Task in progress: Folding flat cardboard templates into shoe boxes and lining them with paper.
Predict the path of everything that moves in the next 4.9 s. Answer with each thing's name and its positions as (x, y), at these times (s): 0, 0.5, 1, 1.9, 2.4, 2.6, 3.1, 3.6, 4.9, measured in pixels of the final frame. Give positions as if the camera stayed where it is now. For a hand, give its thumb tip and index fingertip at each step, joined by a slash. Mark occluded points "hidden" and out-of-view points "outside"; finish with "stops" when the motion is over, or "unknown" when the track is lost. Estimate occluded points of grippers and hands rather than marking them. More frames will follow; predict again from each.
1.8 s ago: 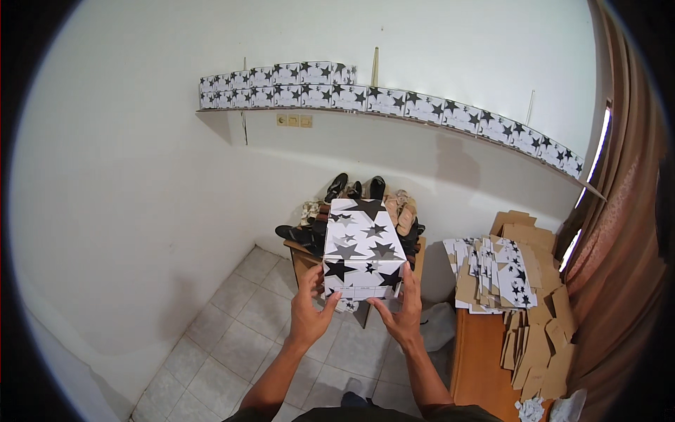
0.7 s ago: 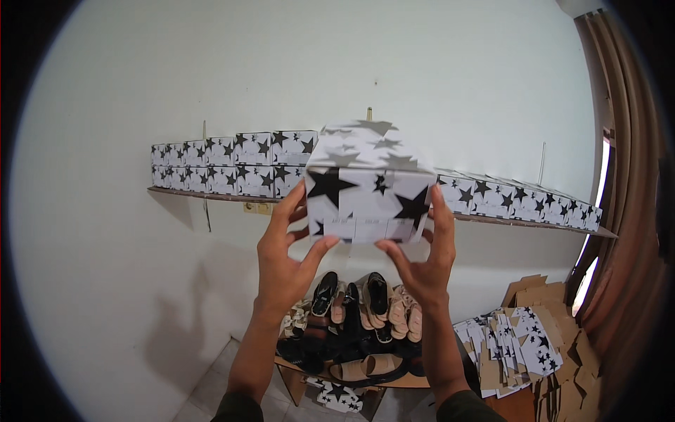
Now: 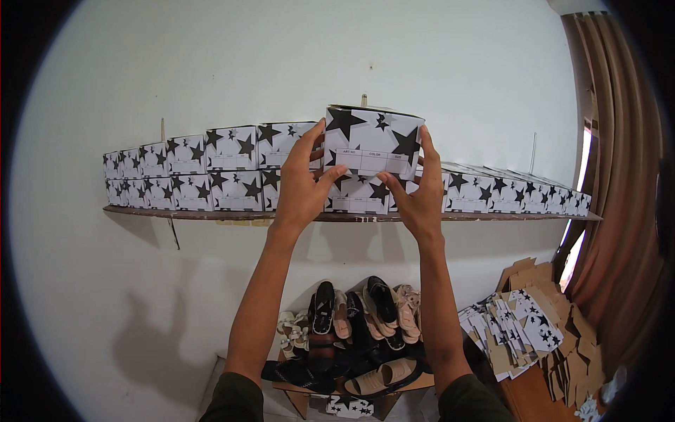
closed star-patterned shoe box: (373, 142) (366, 136) (375, 116) (357, 144) (358, 139) (358, 139) (358, 139) (358, 139) hidden
left hand: (348, 167)/(326, 122) (346, 156)/(324, 121) (352, 137)/(345, 103) (337, 175)/(332, 143) (352, 185)/(338, 157) (352, 196)/(335, 163) (404, 323)/(402, 293) (500, 375)/(500, 360) (530, 348)/(528, 342)
right hand: (381, 174)/(423, 130) (374, 163)/(402, 134) (376, 150)/(396, 118) (367, 178)/(380, 148) (365, 186)/(379, 156) (368, 203)/(391, 165) (436, 326)/(465, 299) (520, 396)/(541, 386) (542, 356)/(548, 351)

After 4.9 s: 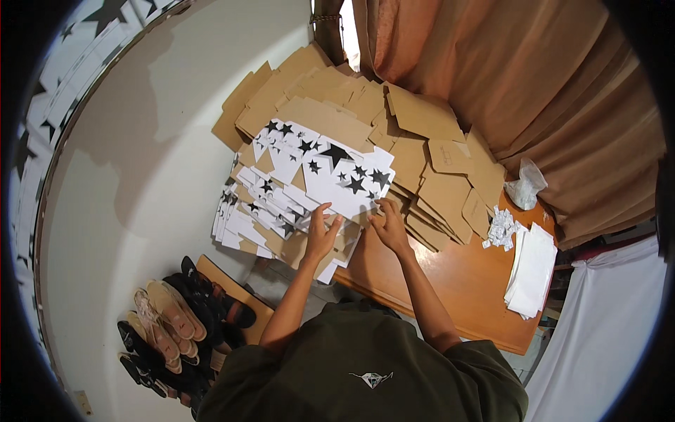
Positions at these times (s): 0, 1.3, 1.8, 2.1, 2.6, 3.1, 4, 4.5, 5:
star-patterned folding shoe box template: (329, 171) (365, 111) (453, 183) (505, 243) (504, 303) (492, 292) (483, 278) stops
left hand: (337, 219)/(328, 205) (330, 148)/(327, 137) (443, 191)/(442, 194) (500, 236)/(491, 241) (494, 286)/(489, 279) (471, 273)/(468, 261) (470, 268)/(463, 244) (487, 273)/(467, 250) (483, 269)/(468, 247)
right hand: (369, 217)/(376, 199) (384, 191)/(415, 154) (417, 263)/(463, 225) (473, 293)/(503, 271) (503, 311)/(519, 300) (497, 293)/(515, 285) (488, 277)/(497, 265) (480, 286)/(496, 261) (480, 285)/(486, 260)

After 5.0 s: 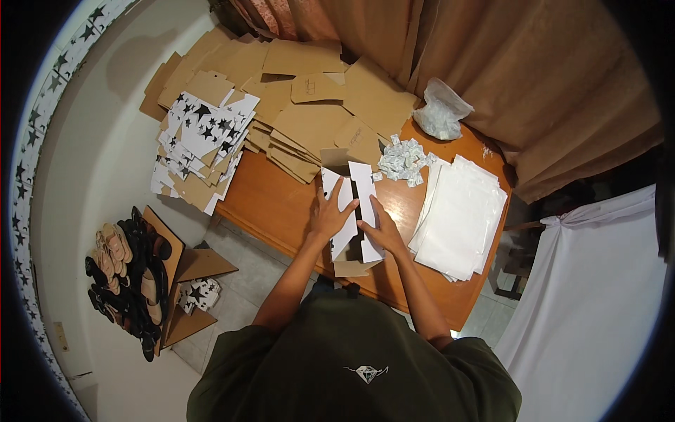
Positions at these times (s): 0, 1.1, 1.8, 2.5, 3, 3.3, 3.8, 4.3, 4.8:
left hand: (359, 202)/(340, 177) (309, 182)/(304, 169) (299, 210)/(296, 193) (309, 232)/(306, 211) (314, 235)/(321, 219) (312, 234)/(319, 219) (317, 237)/(323, 221) (349, 216)/(347, 192) (364, 212)/(365, 196)
right hand: (359, 224)/(374, 196) (350, 229)/(360, 189) (350, 218)/(350, 193) (336, 230)/(351, 211) (338, 212)/(334, 200) (338, 209)/(335, 199) (340, 215)/(335, 202) (389, 216)/(404, 195) (380, 237)/(385, 210)

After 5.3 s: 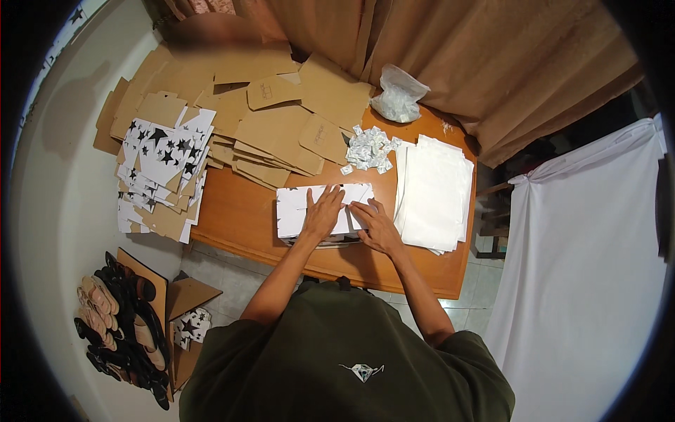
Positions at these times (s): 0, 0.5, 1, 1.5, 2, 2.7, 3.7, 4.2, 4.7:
star-patterned folding shoe box template: (325, 212) (326, 212) (325, 218) (323, 215) (336, 160) (328, 205) (338, 207) (349, 214) (352, 213)
left hand: (343, 205)/(341, 192) (343, 202)/(342, 191) (344, 212)/(340, 198) (292, 229)/(276, 221) (289, 221)/(258, 182) (293, 234)/(278, 216) (305, 216)/(300, 210) (336, 214)/(338, 223) (339, 166)/(347, 157)
right hand: (361, 232)/(351, 206) (362, 229)/(353, 207) (348, 229)/(357, 203) (349, 228)/(376, 199) (415, 195)/(416, 170) (370, 221)/(376, 213) (368, 213)/(387, 207) (338, 263)/(369, 207) (390, 242)/(390, 230)

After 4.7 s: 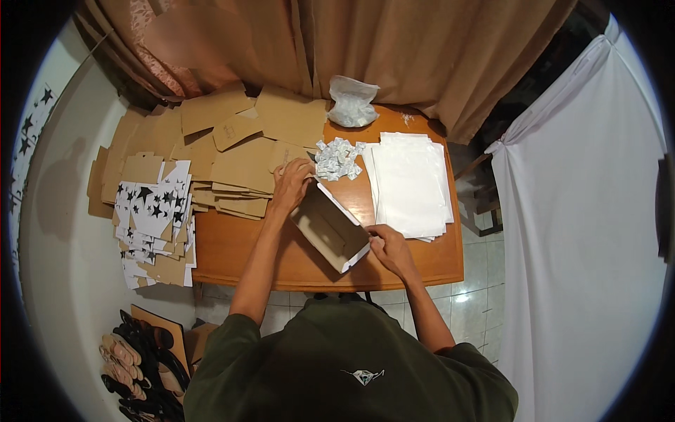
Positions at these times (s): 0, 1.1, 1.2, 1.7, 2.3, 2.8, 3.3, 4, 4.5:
star-patterned folding shoe box template: (330, 222) (319, 223) (318, 223) (319, 225) (317, 213) stops
left hand: (310, 181)/(314, 171) (272, 217)/(269, 204) (273, 220)/(273, 207) (278, 222)/(273, 211) (275, 235)/(273, 226) (278, 236)/(274, 227) (285, 253)/(276, 240) stops
right hand: (372, 240)/(370, 229) (363, 210)/(364, 193) (361, 215)/(360, 197) (357, 218)/(358, 200) (360, 214)/(363, 201) (357, 217)/(361, 205) (355, 242)/(365, 220) (359, 236)/(364, 220) (362, 236)/(371, 220)

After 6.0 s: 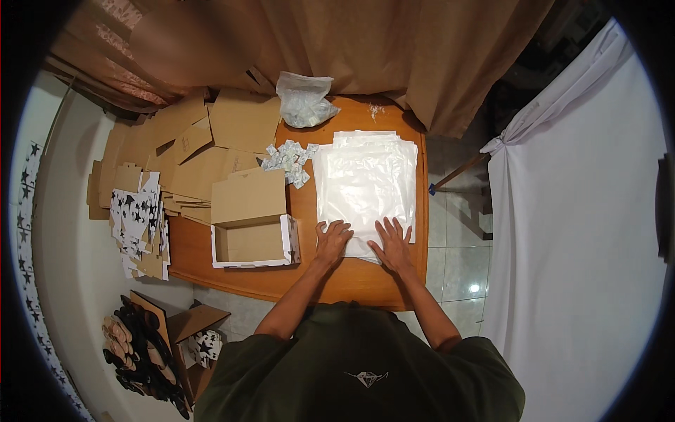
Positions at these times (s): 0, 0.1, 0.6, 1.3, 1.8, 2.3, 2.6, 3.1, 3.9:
white lining paper sheet: (366, 198) (366, 199) (358, 200) (286, 230) (268, 209) (258, 214) (265, 226) (261, 226) (272, 238)
left hand: (347, 238)/(351, 232) (350, 233)/(351, 228) (318, 210)/(322, 204) (234, 254)/(238, 250) (202, 227)/(230, 230) (214, 233)/(214, 224) (221, 235)/(217, 225) (246, 243)/(245, 222) (257, 262)/(262, 232)
right hand: (371, 241)/(379, 221) (375, 237)/(386, 216) (417, 207)/(395, 207) (327, 199)/(326, 188) (295, 208)/(298, 191) (302, 224)/(309, 217) (313, 239)/(325, 237) (274, 236)/(265, 219) (290, 241)/(279, 226)

